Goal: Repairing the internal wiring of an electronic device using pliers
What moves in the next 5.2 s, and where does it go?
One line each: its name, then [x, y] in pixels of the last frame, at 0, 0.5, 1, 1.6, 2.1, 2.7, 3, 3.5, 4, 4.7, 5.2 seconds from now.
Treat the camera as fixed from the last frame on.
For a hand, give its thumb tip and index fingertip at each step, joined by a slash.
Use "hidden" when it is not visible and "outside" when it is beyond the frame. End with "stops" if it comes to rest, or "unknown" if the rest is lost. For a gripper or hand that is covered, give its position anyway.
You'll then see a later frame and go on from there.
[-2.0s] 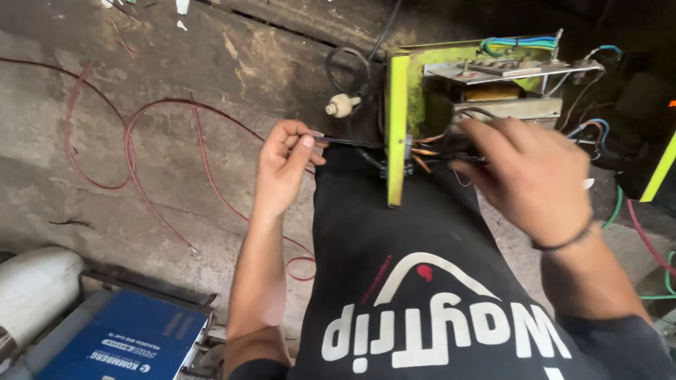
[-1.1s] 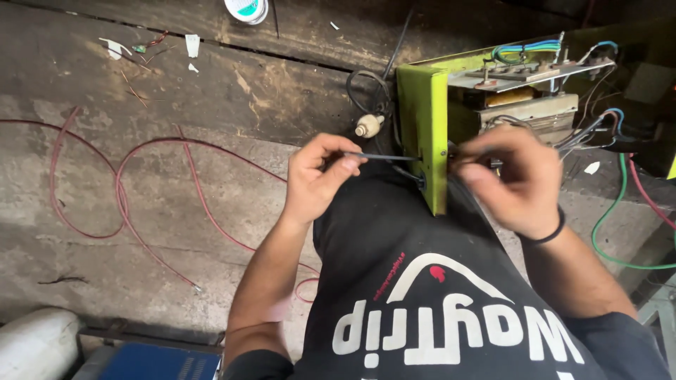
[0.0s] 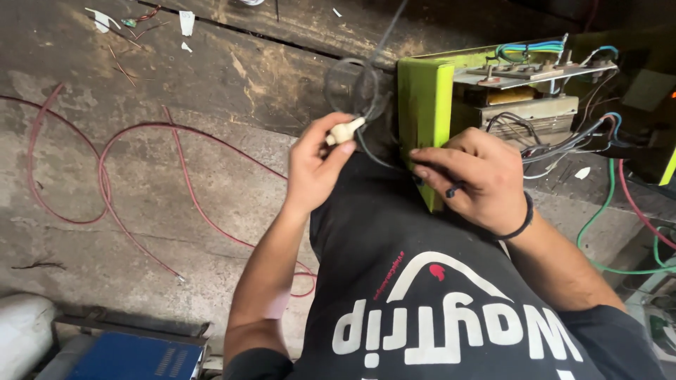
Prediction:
black zip tie: [448, 190] [395, 180] [388, 177] [398, 191] [391, 181] [396, 186] [401, 184] [484, 162] [476, 157] [476, 156] [472, 152]
coiled dark power cord: [357, 90] [358, 119] [354, 119] [384, 104] [377, 112] [384, 113] [378, 114] [380, 122] stops
cream plastic plug: [343, 132] [328, 167] [328, 169] [346, 138] [337, 149] [343, 147] [351, 158] [390, 178] stops
left hand: [353, 143]/[348, 118] [328, 178]/[331, 153] [327, 183]/[329, 156] [345, 152]/[355, 136] [359, 160]/[341, 133] [370, 161]/[375, 156] [380, 169]/[379, 169] [393, 225]/[394, 215] [422, 228]/[423, 217] [406, 163]/[404, 162] [405, 166]/[408, 160]
right hand: [419, 167]/[416, 154] [402, 172]/[385, 160] [409, 177]/[386, 153] [406, 165]/[396, 161] [404, 167]/[392, 158] [412, 168]/[407, 171] [405, 166]/[409, 170] [491, 161]/[479, 158] [479, 156]/[476, 145] [489, 154]/[483, 148] [494, 150]/[492, 143]

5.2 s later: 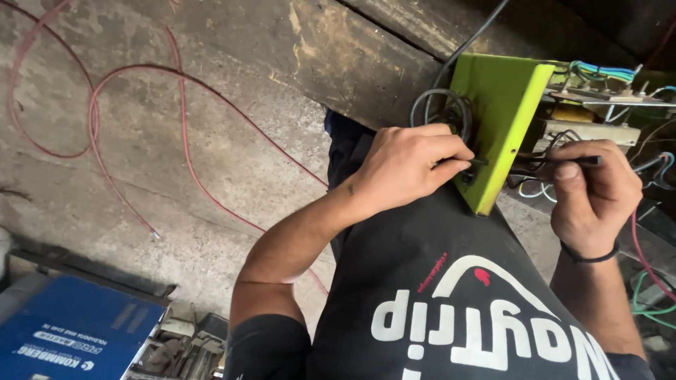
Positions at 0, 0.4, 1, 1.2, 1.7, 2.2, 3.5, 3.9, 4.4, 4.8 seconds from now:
black zip tie: [539, 160] [541, 170] [515, 167] [478, 158] [477, 160] [571, 176] [586, 178] [576, 184] stops
left hand: [464, 160]/[468, 155] [474, 166]/[487, 150] [480, 163]/[481, 156] [469, 160]/[479, 148] [481, 158]/[493, 143] [524, 148]/[524, 153] [609, 171]/[627, 163] [583, 194]/[587, 181] [582, 189]/[583, 186] [579, 185]/[580, 183]
right hand: [564, 162]/[556, 155] [538, 168]/[538, 168] [513, 173]/[517, 165] [512, 169]/[518, 159] [520, 171]/[522, 166] [592, 187]/[588, 188] [558, 171]/[551, 164] [566, 179]/[558, 172] stops

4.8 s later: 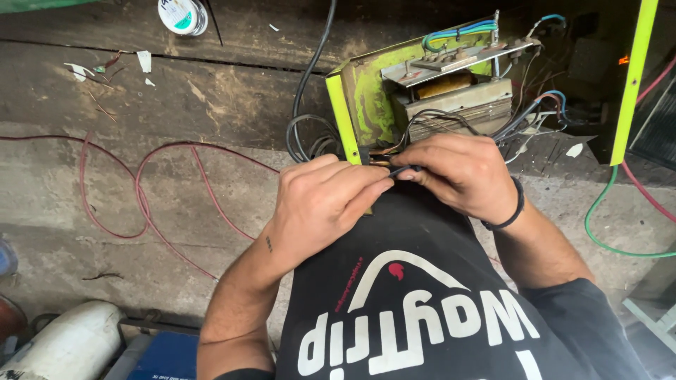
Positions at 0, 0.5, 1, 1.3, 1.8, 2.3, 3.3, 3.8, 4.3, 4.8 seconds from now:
black zip tie: [401, 171] [404, 175] [409, 174] [412, 173] [437, 161] [442, 152] [415, 170] [415, 157] [465, 146] [464, 151]
coiled dark power cord: [313, 137] [313, 137] [313, 137] [313, 137] [313, 137] [313, 137] [310, 137] [326, 149] [291, 140] [291, 140]
left hand: [385, 180]/[388, 177] [391, 181]/[393, 179] [402, 180]/[401, 179] [417, 179]/[415, 161] [440, 159]/[420, 161] [391, 157]/[380, 159] [341, 188]/[334, 150] [341, 195]/[327, 123] [379, 171]/[363, 152] [370, 151]/[368, 150]
right hand: [400, 171]/[395, 164] [401, 171]/[396, 164] [395, 174]/[395, 164] [411, 178]/[416, 174] [439, 155]/[454, 170] [474, 142]/[478, 161] [379, 161]/[398, 169] [418, 148]/[421, 162] [411, 142]/[418, 167] [413, 140]/[425, 160]

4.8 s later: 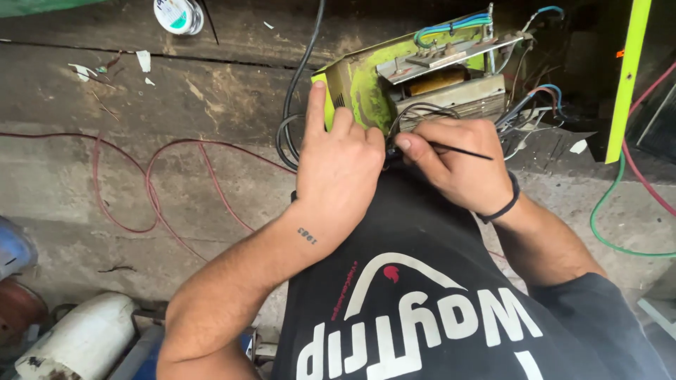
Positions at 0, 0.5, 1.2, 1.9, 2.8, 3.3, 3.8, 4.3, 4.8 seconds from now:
black zip tie: [454, 149] [466, 153] [475, 137] [488, 141] hidden hidden [442, 111] stops
left hand: [362, 149]/[361, 147] [367, 158]/[359, 139] [364, 156]/[358, 144] [364, 156]/[359, 144] [383, 158]/[372, 148] [345, 208]/[350, 197] [385, 187]/[391, 168] [353, 168]/[354, 131] [476, 322]/[500, 325]
right hand: [402, 138]/[416, 157] [420, 130]/[442, 151] [431, 114]/[446, 137] [439, 123]/[438, 154] [438, 237]/[426, 209] outside [663, 117]/[644, 116] [627, 109]/[622, 111] [471, 246]/[474, 238]

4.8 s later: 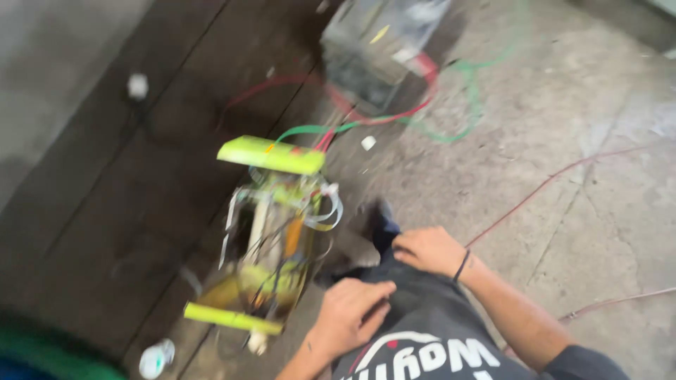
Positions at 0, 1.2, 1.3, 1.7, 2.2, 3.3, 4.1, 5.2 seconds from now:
black zip tie: [268, 249] [268, 249] [268, 249] [268, 249] [268, 249] [268, 249] [281, 288] [278, 285]
blue-handled cutting pliers: hidden outside outside outside [543, 7] [322, 265] [280, 309] [280, 317]
left hand: [385, 304]/[391, 288] [561, 61]/[556, 59] [560, 44]/[555, 43] [537, 61]/[528, 61] [512, 159]/[494, 150] [229, 332]/[227, 314] [226, 279]/[229, 281] [229, 281]/[232, 281]
right hand: [397, 255]/[396, 248] [565, 6]/[562, 5] outside outside [544, 18]/[519, 23] [354, 270]/[306, 254] [314, 326]/[289, 280] [319, 310]/[299, 300]

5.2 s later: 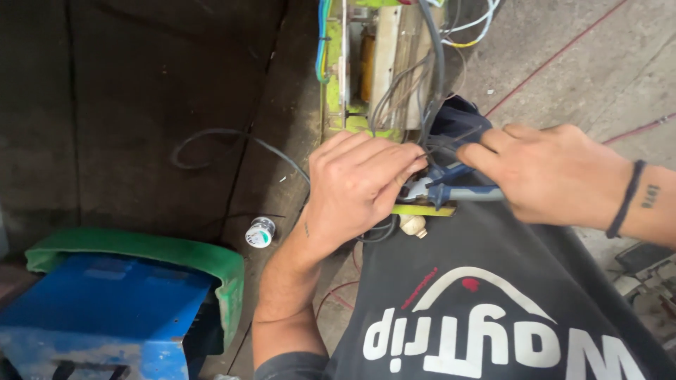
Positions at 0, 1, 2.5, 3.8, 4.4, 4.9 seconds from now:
black zip tie: [449, 145] [239, 200] hidden hidden hidden hidden
blue-handled cutting pliers: [444, 187] outside outside stops
left hand: [422, 158]/[417, 155] [274, 212]/[251, 207] [474, 103]/[477, 85] [465, 18]/[444, 19] [460, 18]/[455, 16] [457, 10]/[443, 17]
right hand: [515, 173]/[479, 162] [571, 13]/outside outside outside outside outside

